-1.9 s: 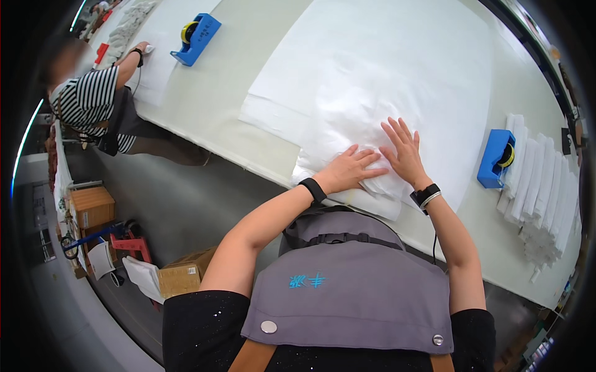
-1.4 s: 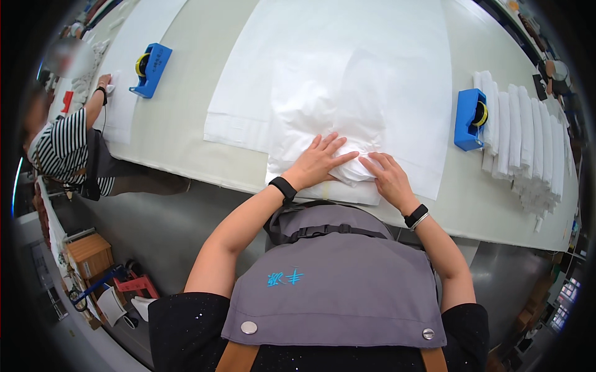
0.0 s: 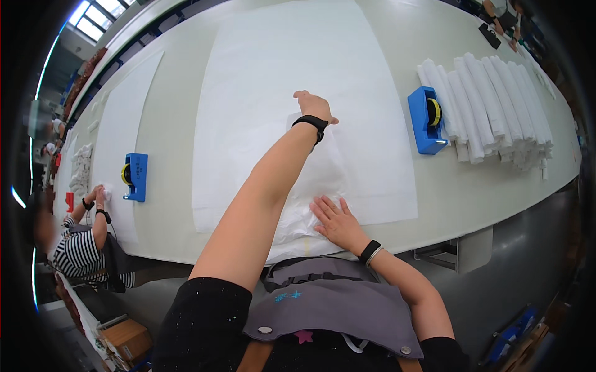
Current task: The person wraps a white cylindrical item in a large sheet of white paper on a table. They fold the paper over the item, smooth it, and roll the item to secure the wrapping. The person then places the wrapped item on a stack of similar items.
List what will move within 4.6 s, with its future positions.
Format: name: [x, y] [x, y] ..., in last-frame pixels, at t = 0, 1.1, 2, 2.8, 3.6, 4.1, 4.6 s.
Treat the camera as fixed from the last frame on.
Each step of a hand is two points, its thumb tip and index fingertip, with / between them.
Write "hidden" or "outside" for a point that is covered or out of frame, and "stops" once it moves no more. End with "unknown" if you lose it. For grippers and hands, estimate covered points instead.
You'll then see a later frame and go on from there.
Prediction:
white wrapping sheet: [312, 181] [293, 181] [292, 188] [294, 189] [292, 180] [291, 184] [294, 186]
left hand: [331, 122]/[316, 110] [264, 138]/[256, 122] [280, 218]/[279, 195] [308, 220]/[319, 208] [310, 204]/[307, 196] [269, 204]/[266, 204] [268, 199]/[261, 192]

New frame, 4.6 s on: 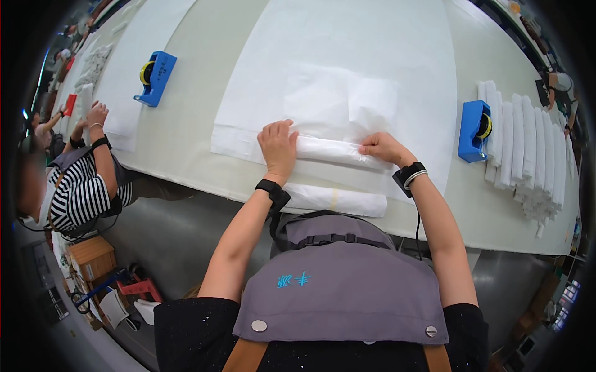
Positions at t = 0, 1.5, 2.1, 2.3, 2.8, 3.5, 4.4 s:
white wrapping sheet: [337, 135] [334, 128] [341, 127] [341, 129] [336, 130] [339, 119] [340, 117]
left hand: [307, 138]/[302, 128] [293, 115]/[290, 119] [290, 112]/[290, 117] [289, 112]/[290, 117] [288, 116]/[288, 117] [358, 145]/[353, 128] [359, 143]/[361, 124]
right hand: [360, 151]/[361, 150] [383, 133]/[381, 133] [388, 125]/[385, 126] [390, 130]/[390, 128] [375, 152]/[381, 134] [361, 144]/[365, 131] [364, 135]/[365, 123]

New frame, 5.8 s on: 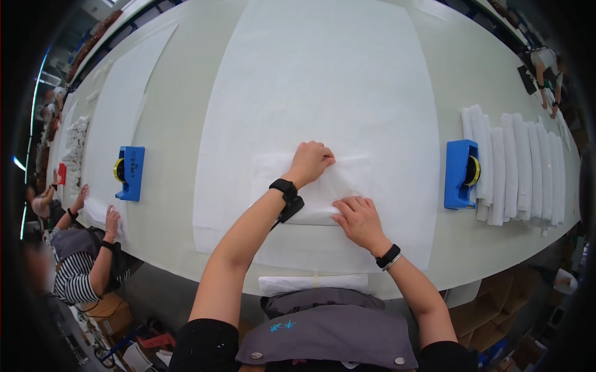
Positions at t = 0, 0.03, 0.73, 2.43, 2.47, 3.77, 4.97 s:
white wrapping sheet: [315, 198] [315, 198] [315, 199] [317, 207] [317, 207] [307, 176] [327, 221]
left hand: [332, 160]/[331, 160] [333, 160]/[331, 159] [320, 150]/[327, 148] [319, 225]/[314, 204] [317, 225]/[313, 204] [284, 187]/[281, 174] [309, 236]/[318, 219]
right hand: [336, 216]/[338, 206] [336, 216]/[338, 205] [336, 216]/[337, 205] [342, 209]/[345, 204] [342, 208]/[344, 202] [337, 187]/[330, 172] [341, 231]/[326, 190]

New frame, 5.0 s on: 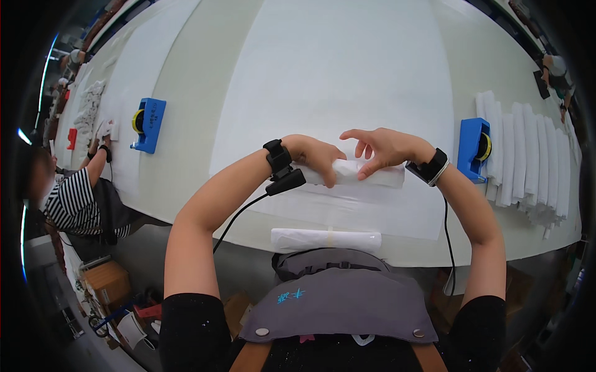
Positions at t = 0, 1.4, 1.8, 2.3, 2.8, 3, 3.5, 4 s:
white wrapping sheet: [346, 173] [343, 260] [342, 262] [338, 267] [336, 265] [337, 264] [330, 260] [326, 264]
left hand: [328, 186]/[336, 173] [352, 248]/[347, 244] [350, 249]/[348, 246] [353, 255]/[354, 246] [355, 254]/[355, 245] [352, 251]/[354, 245] [325, 253]/[329, 243] [315, 257]/[321, 253]
right hand: [360, 181]/[346, 144] [363, 253]/[361, 244] [367, 251]/[366, 247] [370, 254]/[368, 251] [370, 255]/[369, 253] [370, 258]/[369, 255] [368, 261]/[367, 260] [370, 263]/[364, 263]

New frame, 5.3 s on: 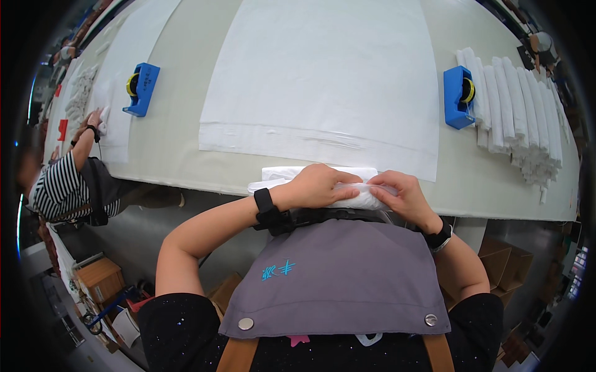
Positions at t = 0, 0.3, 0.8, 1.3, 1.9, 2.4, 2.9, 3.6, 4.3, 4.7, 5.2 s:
white wrapping sheet: [328, 196] [328, 196] [324, 198] [319, 197] [308, 198] [334, 200] [344, 167] [368, 159] [334, 121] [329, 131] [335, 131]
strip of yellowish tape: hidden hidden hidden hidden hidden hidden hidden hidden [454, 115] [458, 120] [422, 135]
left hand: [356, 191]/[358, 185] [351, 186]/[360, 180] [334, 209]/[354, 195] [321, 210]/[340, 193] [314, 167]/[309, 161] [332, 219]/[328, 199] [308, 170]/[317, 130] [371, 186]/[370, 162] [350, 127]/[340, 118] [345, 134]/[334, 123] [354, 137]/[342, 119]
right hand: [375, 190]/[372, 184] [379, 186]/[374, 180] [391, 211]/[382, 205] [346, 219]/[344, 193] [352, 215]/[353, 188] [358, 220]/[357, 194] [402, 178]/[386, 159] [456, 118]/[450, 115] [457, 111]/[456, 113] [460, 123]/[465, 122] [422, 131]/[423, 122]

